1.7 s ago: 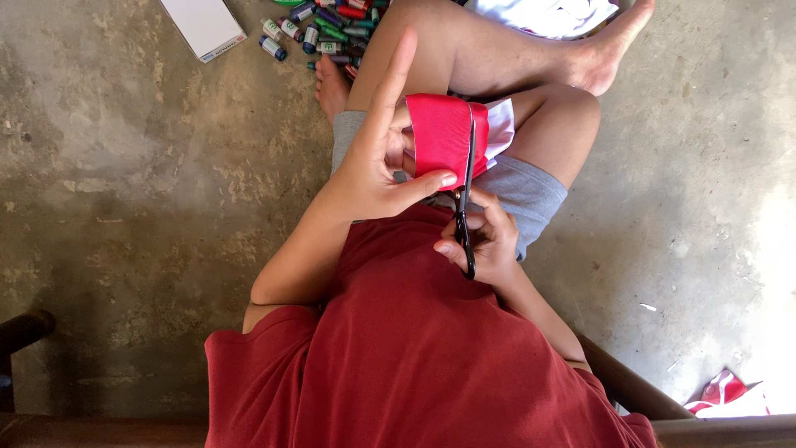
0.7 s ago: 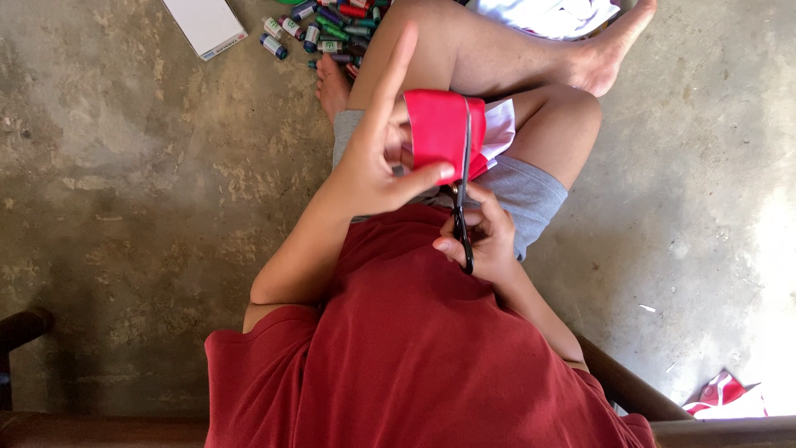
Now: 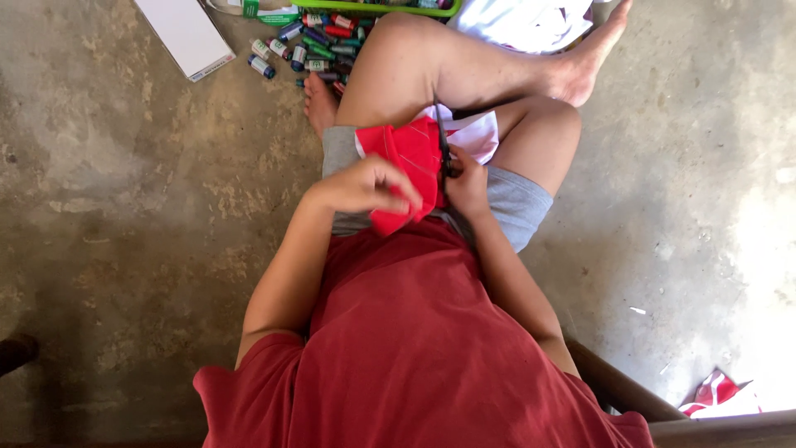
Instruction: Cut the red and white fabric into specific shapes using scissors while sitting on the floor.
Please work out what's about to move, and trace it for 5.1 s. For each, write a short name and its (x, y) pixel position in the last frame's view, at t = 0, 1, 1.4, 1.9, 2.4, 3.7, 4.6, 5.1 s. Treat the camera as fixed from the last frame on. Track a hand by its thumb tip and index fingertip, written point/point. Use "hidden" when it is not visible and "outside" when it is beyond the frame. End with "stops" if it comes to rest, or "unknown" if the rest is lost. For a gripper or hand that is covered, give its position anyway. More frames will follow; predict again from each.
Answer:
black scissors: (445, 156) (448, 191) (745, 18) (546, 103) (521, 150) (450, 186) (445, 180) (444, 179)
red and white fabric piece: (417, 164) (416, 179) outside (425, 95) (435, 107) (446, 101) (433, 105) (430, 107)
left hand: (409, 199)/(419, 190) (359, 188)/(375, 201) outside (370, 161)/(393, 155) (401, 131)/(398, 93) (406, 89)/(400, 32) (381, 110)/(389, 89) (396, 168)/(411, 155)
right hand: (436, 170)/(442, 145) (462, 219)/(451, 193) outside (534, 142)/(551, 108) (486, 185)/(514, 146) (457, 237)/(442, 187) (447, 221)/(444, 183) (444, 221)/(440, 182)

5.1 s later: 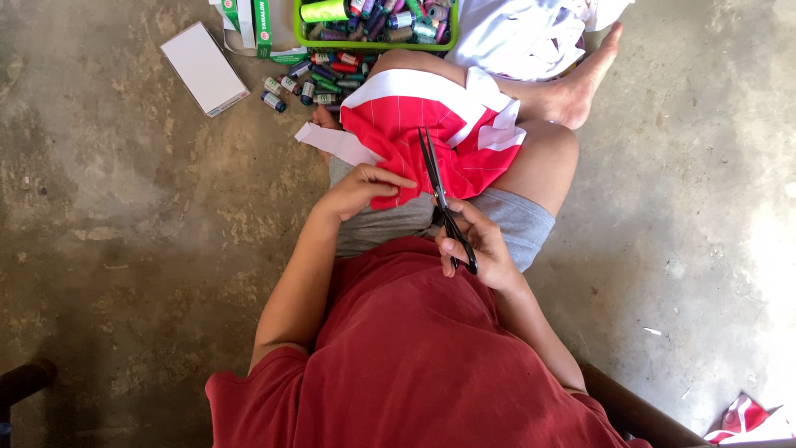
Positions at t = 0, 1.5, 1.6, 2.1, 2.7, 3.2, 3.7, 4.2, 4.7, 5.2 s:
black scissors: (442, 202) (446, 201) (446, 203) (458, 210) (452, 207) (451, 209) (449, 211) (447, 216) stops
red and white fabric piece: (429, 134) (445, 132) (441, 134) (436, 132) (444, 137) (449, 141) (445, 145) (443, 150) stops
left hand: (398, 192)/(412, 179) (417, 123)/(426, 79) (419, 127)/(429, 82) (417, 134)/(422, 75) (434, 154)/(438, 81) (443, 169)/(446, 84) (440, 176)/(440, 88) (437, 182)/(439, 94) (437, 189)/(438, 98) (437, 190)/(437, 100)
right hand: (443, 242)/(439, 204) (449, 255)/(448, 204) (450, 258)/(448, 206) (464, 267)/(456, 212) (458, 265)/(450, 209) (452, 264)/(452, 209) (449, 269)/(452, 210) (446, 275)/(449, 213) (442, 277)/(448, 216) (438, 276)/(446, 216)

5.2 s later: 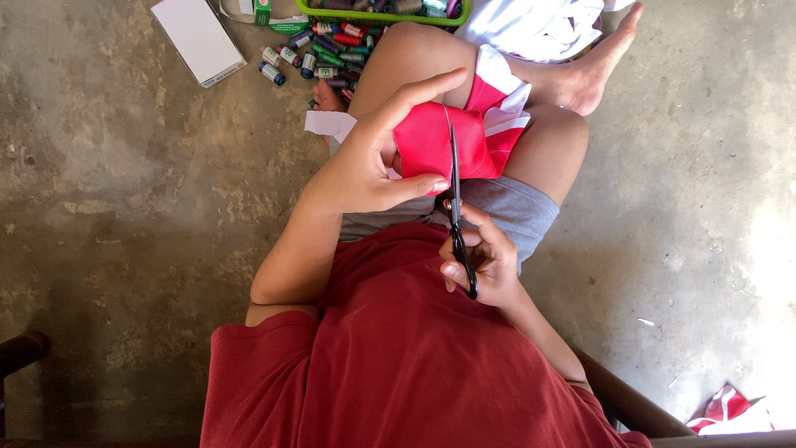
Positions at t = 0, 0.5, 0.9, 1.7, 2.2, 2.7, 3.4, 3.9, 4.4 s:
black scissors: (454, 209) (452, 208) (472, 167) (475, 146) (476, 145) (429, 145) (513, 125) (493, 148) (674, 17)
red and white fabric piece: (456, 138) (455, 137) (436, 117) (452, 150) (437, 143) (435, 137) (424, 94) (433, 123) (538, 56)
left hand: (452, 178)/(458, 78) (449, 179)/(456, 78) (379, 68)/(404, 57) (459, 216)/(468, 217) (373, 140)/(381, 136) (352, 131)/(357, 123) (373, 56)/(389, 47) (404, 174)/(418, 162) (431, 42)/(457, 29)
right hand: (445, 267)/(455, 204) (441, 264)/(453, 203) (445, 206)/(468, 167) (455, 160)/(466, 139) (445, 169)/(478, 147) (416, 173)/(440, 143) (515, 118)/(511, 109) (477, 191)/(488, 144) (612, 41)/(669, 10)

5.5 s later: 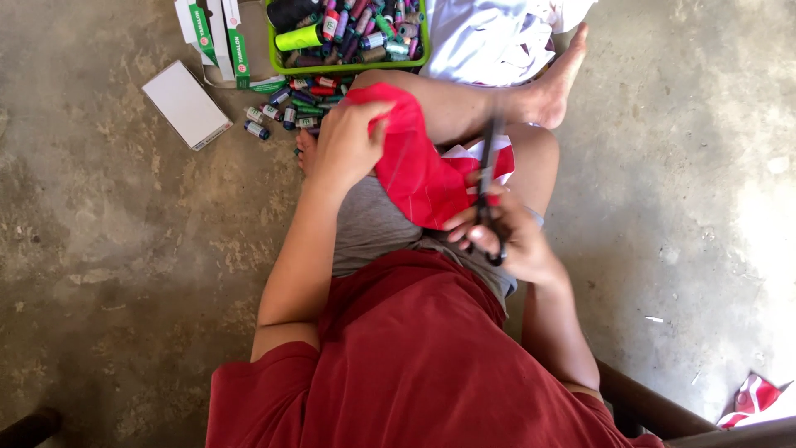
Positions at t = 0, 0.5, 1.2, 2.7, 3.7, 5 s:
black scissors: (484, 187) (444, 175) (458, 146) (403, 204) hidden hidden
red and white fabric piece: (420, 162) (401, 180) stops
left hand: (386, 135)/(392, 123) (329, 168)/(334, 187) (472, 253)/(457, 242) (401, 228)/(392, 198) (473, 218)/(472, 208) (381, 150)/(370, 185)
right hand: (472, 234)/(469, 186) (435, 217)/(439, 182) (436, 170)/(453, 146) (464, 206)/(468, 175) (404, 251)/(416, 222) (384, 254)/(396, 235)

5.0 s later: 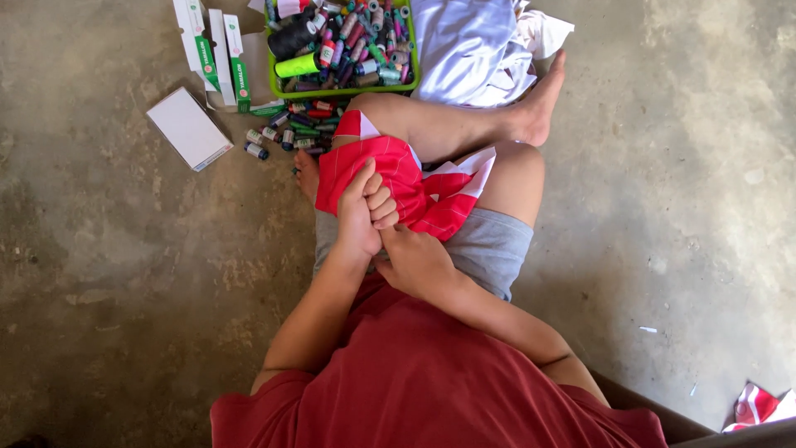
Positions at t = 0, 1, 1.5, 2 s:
left hand: (372, 162)/(363, 195) (420, 215)/(419, 193) (412, 209)/(402, 250) (408, 213)/(407, 254)
right hand: (378, 261)/(389, 243) (413, 209)/(435, 161) (403, 240)/(410, 251) (397, 251)/(387, 229)

